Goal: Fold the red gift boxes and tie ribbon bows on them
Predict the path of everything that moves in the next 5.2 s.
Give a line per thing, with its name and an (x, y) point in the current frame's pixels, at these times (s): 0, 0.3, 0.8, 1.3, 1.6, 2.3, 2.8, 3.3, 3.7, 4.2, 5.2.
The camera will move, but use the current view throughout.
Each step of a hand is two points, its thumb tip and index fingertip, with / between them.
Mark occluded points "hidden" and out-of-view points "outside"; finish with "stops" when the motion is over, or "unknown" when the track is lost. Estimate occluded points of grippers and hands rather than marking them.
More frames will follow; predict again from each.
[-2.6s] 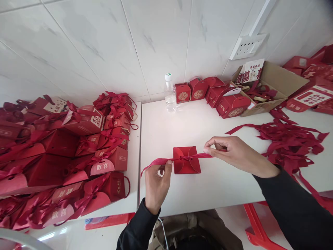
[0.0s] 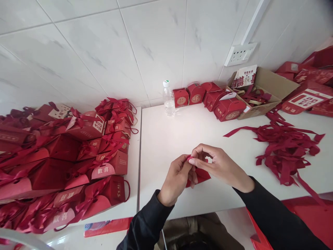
red gift box with gold emblem: (197, 173) (199, 175) (195, 174) (195, 173) (195, 170) (194, 170) (193, 170) (192, 170) (191, 171) (201, 167) (205, 166)
dark red satin ribbon: (189, 160) (189, 161) (191, 164) (191, 164) (191, 165) (190, 165) (192, 168) (194, 172) (193, 169) (202, 160) (210, 159)
left hand: (195, 159)/(195, 168) (200, 161)/(199, 171) (194, 157)/(197, 164) (197, 168)/(189, 153) (190, 167)/(189, 152) (183, 168)/(187, 170) (183, 167)/(185, 161) (177, 186)/(181, 193) (177, 178)/(178, 170) (189, 179)/(188, 158) (207, 163)/(207, 157)
right hand: (189, 159)/(193, 162) (192, 160)/(188, 162) (197, 158)/(193, 162) (195, 163)/(189, 147) (194, 162)/(188, 150) (194, 160)/(192, 164) (195, 160)/(193, 164) (200, 159)/(200, 166) (201, 163)/(197, 152) (205, 148)/(202, 146) (213, 169)/(212, 162)

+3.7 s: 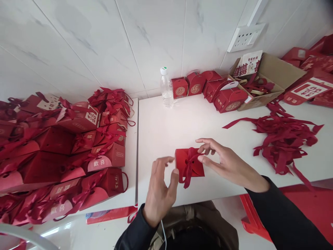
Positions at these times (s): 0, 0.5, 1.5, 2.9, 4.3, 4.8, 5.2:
red gift box with gold emblem: (189, 163) (198, 159) (203, 158) (199, 164) (206, 169) (89, 144) (66, 146)
dark red satin ribbon: (190, 160) (200, 152) (207, 150) (202, 161) (203, 169) (62, 148) hidden
left hand: (174, 170)/(175, 162) (186, 171)/(186, 150) (205, 155)/(205, 149) (186, 166)/(186, 160) (214, 198)/(183, 161) (92, 156)/(20, 159) unknown
right hand: (198, 155)/(194, 144) (203, 139)/(200, 138) (211, 161)/(210, 154) (214, 160)/(207, 153) unknown

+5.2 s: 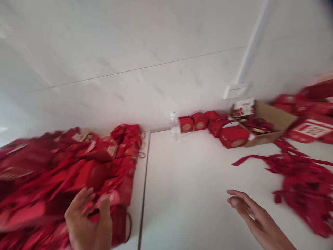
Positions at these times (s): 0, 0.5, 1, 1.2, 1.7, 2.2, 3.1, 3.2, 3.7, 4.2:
red gift box with gold emblem and cord handles: (186, 124) (186, 124) (188, 118) (192, 122) (199, 184) (199, 208) (197, 201) (197, 201) (198, 201) (194, 206)
dark red satin ribbon: (250, 157) (250, 157) (258, 163) (261, 163) (262, 179) (255, 190) (254, 188) (253, 187) (253, 187) (248, 191)
right hand: (237, 200)/(232, 196) (269, 179)/(257, 168) (241, 164)/(240, 166) (243, 163)/(243, 164) (231, 180)/(229, 178) (220, 213)/(219, 220) (207, 193)/(213, 208) (207, 192)/(212, 206) (206, 194)/(214, 210) (198, 197)/(198, 202)

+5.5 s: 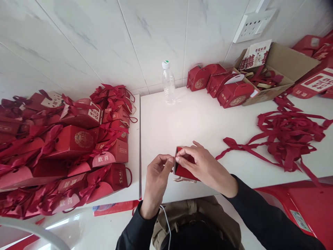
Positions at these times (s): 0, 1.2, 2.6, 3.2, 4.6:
red gift box with gold emblem and cord handles: (186, 165) (193, 163) (192, 165) (193, 168) (191, 165)
dark red satin ribbon: (228, 147) (216, 160) (194, 157) (198, 153) (192, 164)
left hand: (173, 157)/(174, 161) (183, 153)/(185, 152) (191, 151)/(192, 153) (188, 159)/(198, 152) (174, 156)/(171, 160)
right hand: (176, 157)/(179, 163) (228, 145)/(227, 143) (201, 161)/(201, 167) (195, 155)/(194, 157) (211, 165)/(208, 168)

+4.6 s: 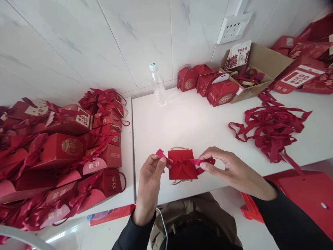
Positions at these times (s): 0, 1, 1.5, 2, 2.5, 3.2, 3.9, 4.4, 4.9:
red gift box with gold emblem and cord handles: (182, 165) (183, 167) (181, 163) (185, 170) (187, 171) (187, 171) (187, 170) (184, 167) (183, 167)
dark red satin ribbon: (183, 163) (179, 158) (179, 156) (180, 158) (183, 159) (185, 160) (185, 164) stops
left hand: (165, 157)/(163, 161) (175, 154)/(178, 155) (175, 157)/(179, 159) (180, 157)/(188, 159) (184, 155)/(189, 166) (184, 156)/(189, 155) (187, 163)/(189, 164) (180, 164)/(187, 162) (174, 172)/(178, 162)
right hand: (200, 163)/(199, 166) (181, 157)/(175, 154) (186, 154)/(185, 155) (183, 156)/(184, 158) (186, 157)/(183, 152) (191, 164)/(188, 165) (189, 160)/(184, 161) (188, 157)/(185, 162) (192, 154)/(192, 159)

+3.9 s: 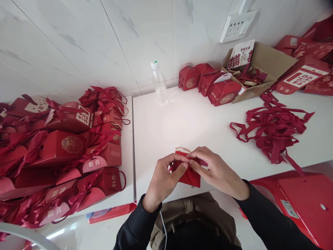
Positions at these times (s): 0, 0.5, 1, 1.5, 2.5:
dark red satin ribbon: (186, 163) (186, 163) (184, 163) (183, 165) (182, 170)
left hand: (187, 163)/(190, 164) (181, 163)/(188, 162) (174, 171)/(179, 161) (169, 178)/(167, 162) (177, 191)/(178, 201)
right hand: (189, 160)/(185, 160) (188, 157)/(185, 162) (193, 153)/(193, 159) (194, 156)/(190, 145) (189, 154)/(185, 148)

